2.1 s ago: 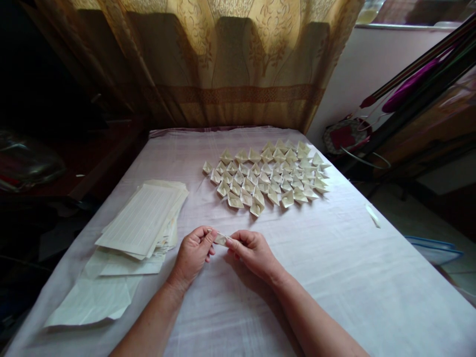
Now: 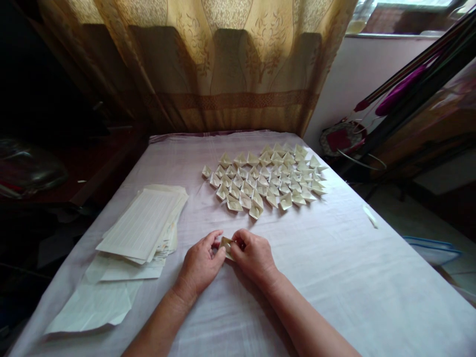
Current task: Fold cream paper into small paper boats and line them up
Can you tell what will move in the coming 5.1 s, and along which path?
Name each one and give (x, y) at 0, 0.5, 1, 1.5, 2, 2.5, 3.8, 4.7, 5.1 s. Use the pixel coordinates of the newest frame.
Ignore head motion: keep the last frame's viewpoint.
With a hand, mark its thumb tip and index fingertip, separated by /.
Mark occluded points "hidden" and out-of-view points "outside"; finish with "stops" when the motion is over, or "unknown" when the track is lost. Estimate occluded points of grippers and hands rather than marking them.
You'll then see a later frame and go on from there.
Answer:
small cream paper boat: (227, 247) (225, 246) (223, 226) (214, 160) (212, 162) (221, 161) (212, 164) stops
left hand: (221, 249)/(223, 232) (219, 239)/(220, 230) (206, 228)/(207, 221) (198, 223)/(201, 221) (198, 224)/(203, 223) (200, 224)/(203, 223) (201, 225)/(204, 224) (196, 229)/(201, 222) (157, 233)/(151, 225)
right hand: (235, 244)/(232, 245) (233, 246)/(235, 250) (231, 237)/(227, 238) (218, 164)/(218, 165) (214, 164)/(215, 165) (226, 163)/(225, 163) (216, 167)/(217, 166) (238, 234)/(235, 240) (242, 244)/(239, 247)

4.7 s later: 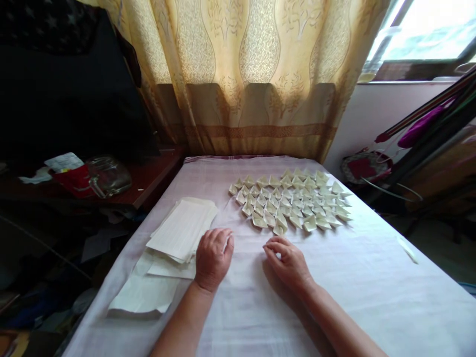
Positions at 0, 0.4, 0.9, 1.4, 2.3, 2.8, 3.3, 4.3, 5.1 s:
cream paper sheet: (180, 229) (181, 225) (185, 227) (189, 228) (193, 231) (206, 231) (246, 260) (253, 269) (258, 266)
left hand: (230, 237)/(233, 233) (192, 238)/(187, 232) (177, 230)/(184, 213) (172, 229)/(184, 221) (182, 230)/(192, 223) (185, 229)/(195, 224) (244, 288)/(250, 267) (240, 291)/(258, 283) (240, 271)/(242, 247)
right hand: (266, 248)/(262, 254) (269, 258)/(265, 263) (215, 230)/(206, 227) (206, 233)/(206, 234) (211, 237)/(207, 234) (224, 237)/(226, 239) (256, 280)/(257, 284) (280, 292)/(274, 288) (280, 270)/(288, 282)

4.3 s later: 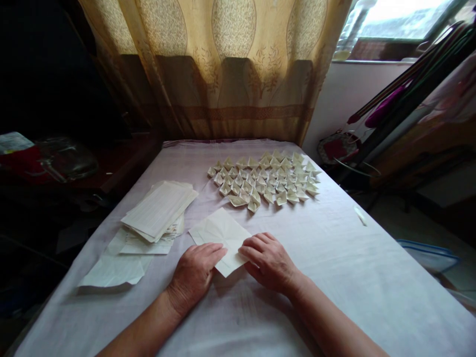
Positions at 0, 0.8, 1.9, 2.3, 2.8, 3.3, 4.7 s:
left hand: (211, 261)/(228, 253) (211, 244)/(213, 222) (239, 268)/(239, 244) (238, 266)/(239, 244) stops
right hand: (246, 258)/(241, 255) (250, 240)/(256, 250) (248, 240)/(243, 239) stops

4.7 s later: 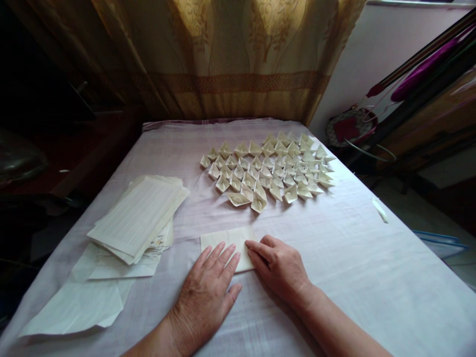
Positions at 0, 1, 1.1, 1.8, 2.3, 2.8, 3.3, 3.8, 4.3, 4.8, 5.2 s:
cream paper sheet: (228, 250) (228, 250) (229, 250) (229, 250) (228, 250) (227, 254) (231, 263) (240, 266) (239, 260) (234, 259) (234, 258)
left hand: (241, 283)/(242, 255) (240, 283)/(240, 256) (239, 284)/(241, 257) (221, 302)/(234, 275) (196, 306)/(209, 285) (208, 270)/(206, 278) (223, 296)/(229, 266) (226, 287)/(226, 290) (238, 292)/(249, 271) (250, 313)/(254, 273) (250, 313)/(254, 274)
right hand: (251, 249)/(247, 248) (256, 261)/(258, 252) (262, 260)/(262, 252) (262, 258)/(262, 252) (261, 258)/(262, 252) (256, 271)/(247, 261) (251, 277)/(241, 276) (265, 272)/(265, 280) (257, 259)/(253, 241) (256, 259)/(250, 256) (256, 259)/(250, 250)

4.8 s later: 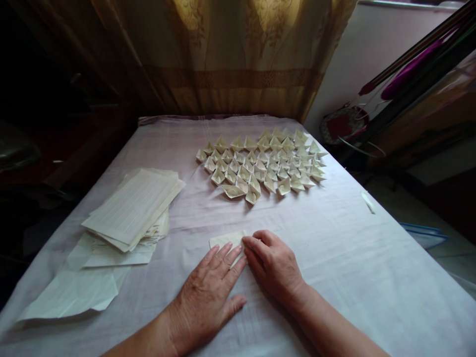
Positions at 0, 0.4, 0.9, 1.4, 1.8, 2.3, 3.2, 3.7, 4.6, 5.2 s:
cream paper sheet: (228, 248) (228, 247) (230, 249) (232, 248) (229, 247) (229, 247) (229, 248) (230, 249) (231, 252) (236, 258)
left hand: (242, 298)/(247, 260) (242, 298)/(247, 261) (242, 298)/(247, 261) (240, 295)/(247, 262) (241, 293)/(248, 261) (239, 292)/(247, 261) (239, 291)/(247, 260) (239, 289)/(246, 260) (239, 285)/(245, 258) (242, 244)/(241, 244)
right hand: (248, 247)/(243, 244) (249, 247)/(243, 239) (255, 244)/(248, 240) (260, 248)/(251, 250) (256, 248)/(245, 236) (252, 247)/(245, 241) (253, 248)/(246, 237) (256, 246)/(246, 232) (252, 260)/(249, 266) (255, 263)/(249, 266)

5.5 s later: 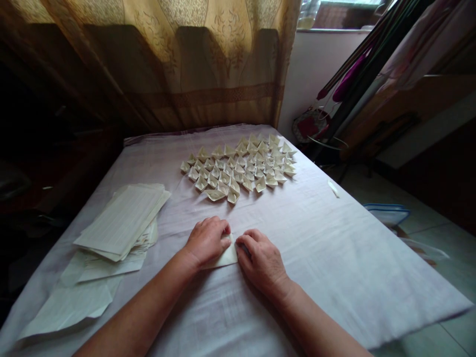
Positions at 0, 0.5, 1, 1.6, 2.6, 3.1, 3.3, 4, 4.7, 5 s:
cream paper sheet: (225, 253) (225, 258) (223, 263) (209, 256) (209, 252) (217, 246) stops
left hand: (227, 240)/(228, 236) (226, 248)/(225, 243) (224, 253)/(224, 250) (207, 238)/(209, 243) (202, 235)/(205, 232) (212, 251)/(222, 239) (213, 251)/(221, 237) (212, 258)/(216, 240) stops
right hand: (242, 246)/(236, 246) (237, 244)/(230, 243) (233, 249)/(228, 245) (213, 237)/(214, 246) (221, 230)/(218, 237) (226, 227)/(226, 232) (227, 226)/(227, 232) (217, 243)/(222, 231) (231, 246)/(226, 225) (213, 261)/(215, 231)

